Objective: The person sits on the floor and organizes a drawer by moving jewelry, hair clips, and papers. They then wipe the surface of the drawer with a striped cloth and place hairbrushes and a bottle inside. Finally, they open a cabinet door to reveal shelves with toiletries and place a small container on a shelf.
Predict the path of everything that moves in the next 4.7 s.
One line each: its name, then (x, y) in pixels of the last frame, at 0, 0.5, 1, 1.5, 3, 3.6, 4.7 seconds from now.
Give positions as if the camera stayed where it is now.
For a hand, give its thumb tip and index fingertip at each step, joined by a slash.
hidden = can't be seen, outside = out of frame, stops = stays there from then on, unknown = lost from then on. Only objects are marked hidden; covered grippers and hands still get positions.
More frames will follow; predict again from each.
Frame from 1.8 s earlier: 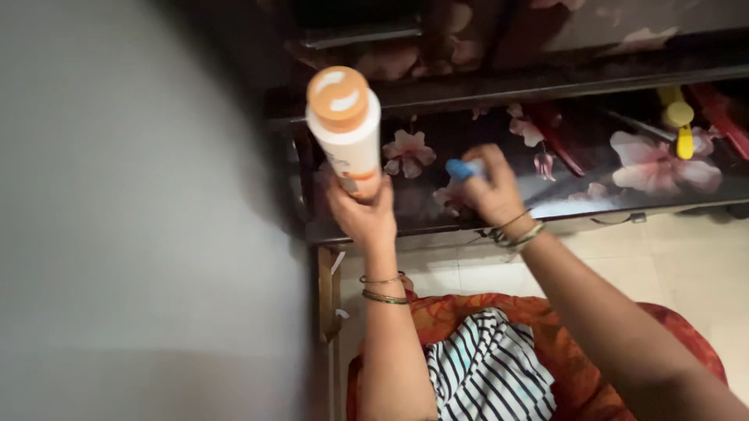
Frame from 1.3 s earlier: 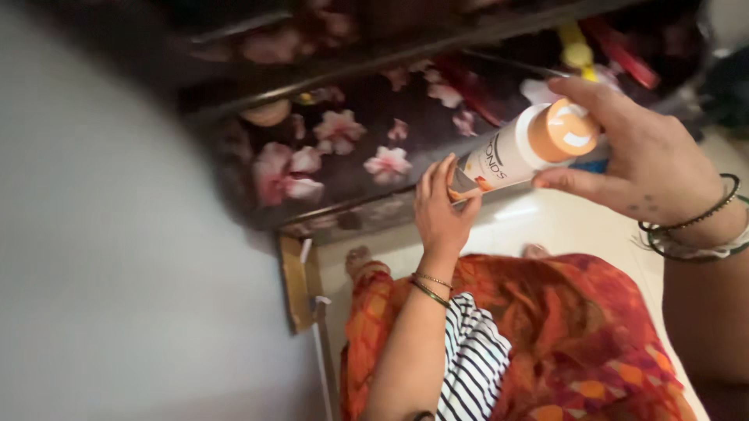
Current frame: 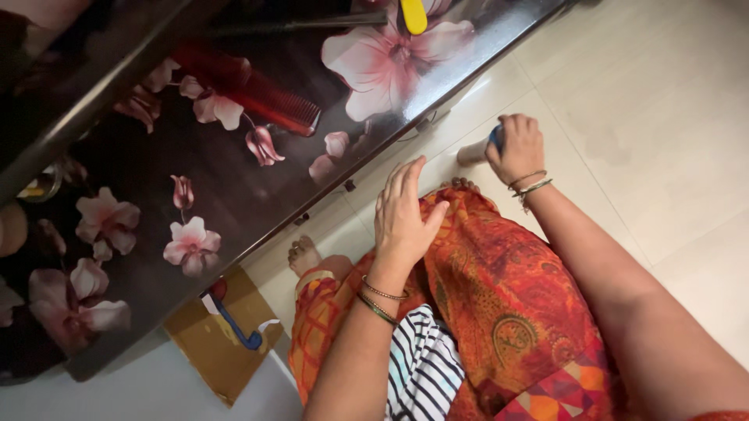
blue and white bottle: (497, 139) (489, 143) (451, 168) stops
striped cloth: (421, 368) (421, 368) (265, 287) (72, 213) (131, 239) (149, 344) outside
left hand: (444, 203)/(419, 156) (418, 301)/(402, 253) (288, 324)/(255, 276) (98, 300)/(75, 304) outside/(54, 394) outside/(86, 372) (207, 194)/(186, 166)
right hand: (490, 145)/(501, 117) (476, 163)/(495, 111) (325, 195)/(309, 192) (132, 218)/(128, 163) (101, 216)/(104, 183) (179, 362)/(151, 366) (85, 176)/outside

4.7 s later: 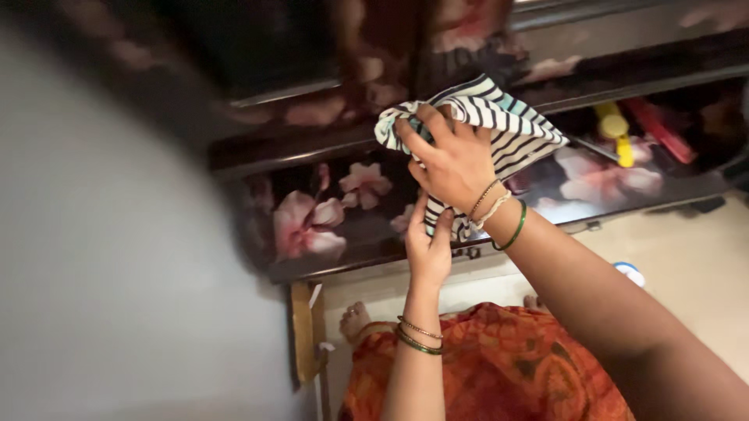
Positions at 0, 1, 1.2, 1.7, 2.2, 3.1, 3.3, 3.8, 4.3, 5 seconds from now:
striped cloth: (480, 134) outside (748, 196) (376, 209) (375, 190) (229, 236) (281, 197) (356, 128) (473, 141) (402, 133)
left hand: (450, 209)/(436, 186) (546, 230)/(534, 200) (519, 220)/(508, 194) (326, 245)/(317, 244) (263, 300)/(259, 295) (273, 307)/(280, 287) (291, 288)/(292, 275) (351, 228)/(338, 218) (425, 221)/(410, 198) (453, 210)/(430, 184)
right hand: (415, 161)/(398, 122) outside (710, 188)/(716, 131) (365, 242)/(351, 217) (320, 217)/(314, 206) (279, 286)/(248, 272) (260, 237)/(227, 218) (354, 155)/(350, 127) (461, 121)/(460, 105) (385, 144)/(386, 124)

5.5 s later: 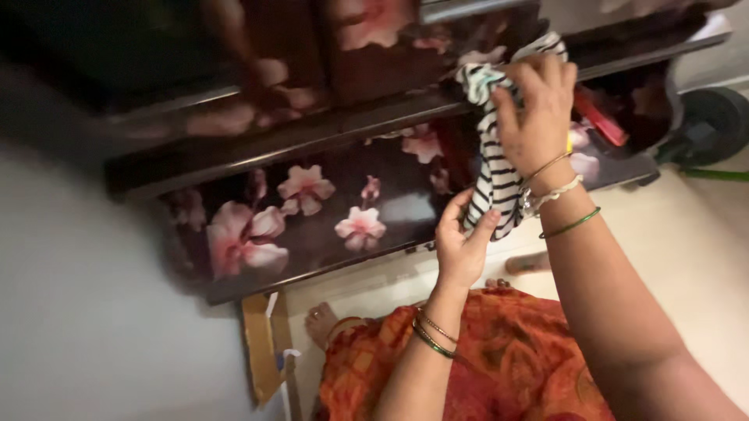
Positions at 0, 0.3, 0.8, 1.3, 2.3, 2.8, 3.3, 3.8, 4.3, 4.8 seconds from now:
striped cloth: (497, 146) (548, 164) (309, 209) (276, 226) (411, 208) (402, 216) (282, 242) (245, 261) (245, 261) (343, 213)
left hand: (498, 212)/(486, 190) (508, 234)/(506, 220) (252, 270)/(239, 269) (254, 274)/(243, 275) (475, 242)/(462, 217) (466, 235)/(429, 208) (348, 234)/(327, 226) (335, 238)/(308, 231) (301, 251)/(258, 246) (280, 256)/(250, 239)
right hand: (500, 95)/(508, 79) (575, 112)/(582, 101) (253, 218)/(249, 181) (260, 280)/(236, 243) (566, 271)/(573, 255) (567, 276)/(574, 263) (349, 149)/(355, 127) (265, 151)/(276, 154) (361, 130)/(360, 108) (303, 224)/(290, 196)

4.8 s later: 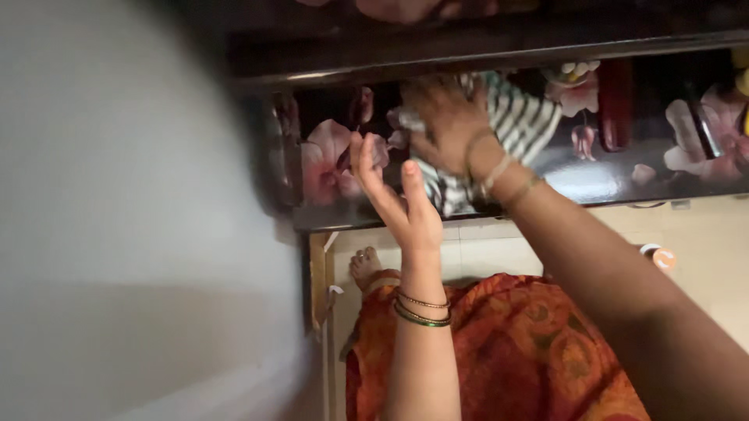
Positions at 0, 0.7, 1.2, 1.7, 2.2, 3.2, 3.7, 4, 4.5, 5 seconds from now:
striped cloth: (486, 134) (541, 126) (433, 153) (433, 153) (433, 153) (433, 153) (433, 153) (433, 153) (433, 153) (406, 177)
round holder of white-capped vials: (572, 72) (572, 72) (572, 72) (572, 72) (572, 72) (572, 72) (572, 72) (572, 72) (572, 72) (546, 114)
small clear round lid: hidden hidden hidden hidden (653, 81) (658, 122) (658, 104) (658, 104) (658, 104) hidden
left hand: (411, 165)/(371, 137) (438, 153)/(409, 128) (498, 157)/(468, 133) (506, 167)/(475, 137) (501, 165)/(472, 135) (501, 165)/(474, 136) (501, 165)/(473, 136) (501, 162)/(474, 135) (535, 186)/(523, 139) (510, 173)/(491, 142)
right hand: (411, 139)/(402, 102) (485, 86)/(500, 65) (546, 91)/(573, 56) (606, 58)/(608, 41) (591, 138)/(610, 109) (554, 159)/(572, 131) (577, 128)/(577, 119) (632, 102)/(632, 94) (616, 123)/(620, 122) (516, 164)/(527, 111)

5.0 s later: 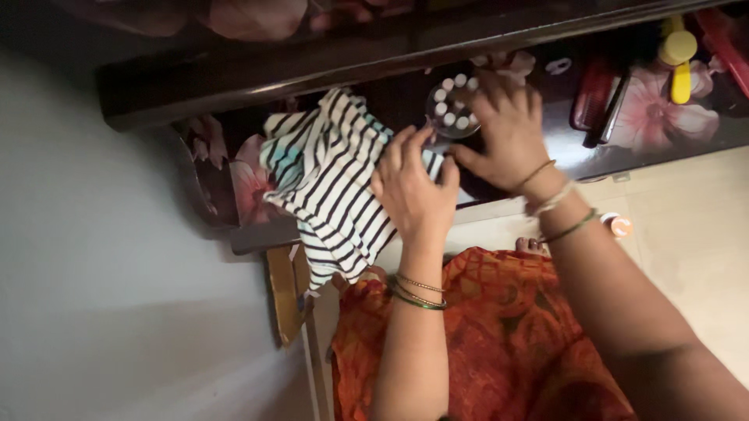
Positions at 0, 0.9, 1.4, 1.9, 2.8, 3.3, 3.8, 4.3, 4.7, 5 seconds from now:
striped cloth: (339, 181) (317, 195) (297, 197) (300, 196) (460, 121) (460, 121) (460, 121) (473, 126) (495, 125) (495, 125)
round holder of white-capped vials: (456, 105) (377, 89) hidden hidden hidden hidden hidden hidden hidden hidden
left hand: (451, 161)/(427, 132) (431, 164)/(401, 139) (343, 160)/(320, 151) (322, 173)/(303, 164) (487, 146)/(468, 120) (468, 152)/(439, 124) (428, 147)/(402, 126) (553, 195)/(529, 151) (748, 283)/outside outside
right hand: (460, 150)/(461, 94) (367, 95)/(373, 62) (340, 66)/(341, 54) (332, 194)/(298, 156) (534, 77)/(556, 42) (629, 57)/(654, 38) (379, 38)/(379, 23) (485, 84)/(504, 43) (685, 59)/(713, 40) (650, 80)/(664, 65)

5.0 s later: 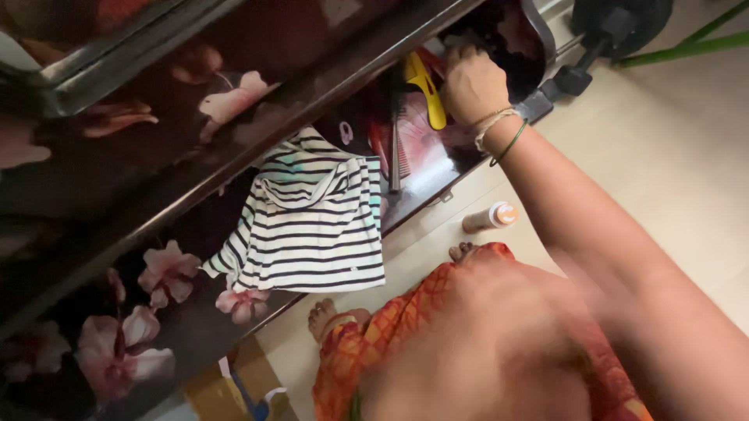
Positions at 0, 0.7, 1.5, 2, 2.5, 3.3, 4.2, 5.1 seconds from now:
striped cloth: (307, 216) (307, 216) (307, 216) (307, 216) (289, 190) (449, 48) outside outside
bright red comb: (435, 64) (463, 72) (254, 247) (196, 328) (121, 342) (208, 277) outside (389, 168)
yellow comb: (425, 89) (444, 83) (279, 221) (232, 256) (173, 280) (222, 243) outside (362, 222)
dark maroon comb: (378, 129) (326, 145) (260, 166) (254, 183) (283, 201) (328, 228) (201, 263) (352, 149)
black comb: (396, 140) (421, 104) (333, 191) (345, 272) (176, 247) (212, 208) (177, 277) (346, 174)
white comb: hidden (449, 50) (315, 144) (288, 182) (217, 210) (266, 191) (261, 269) (383, 168)
small lilac hair clip: (346, 132) (346, 132) (346, 132) hidden hidden (303, 200) (320, 287) hidden
left hand: (538, 329)/(504, 261) (430, 126)/(377, 108) (363, 198)/(340, 182) (327, 209)/(315, 199) (275, 213)/(278, 212) (317, 209)/(297, 195) (327, 314)/(315, 290) (409, 196)/(391, 185)
right hand: (450, 75)/(454, 57) (438, 98)/(459, 65) (363, 225)/(357, 174) (358, 118)/(349, 112) (286, 194)/(273, 184) (395, 23)/(412, 17) outside (471, 184)/(462, 147)

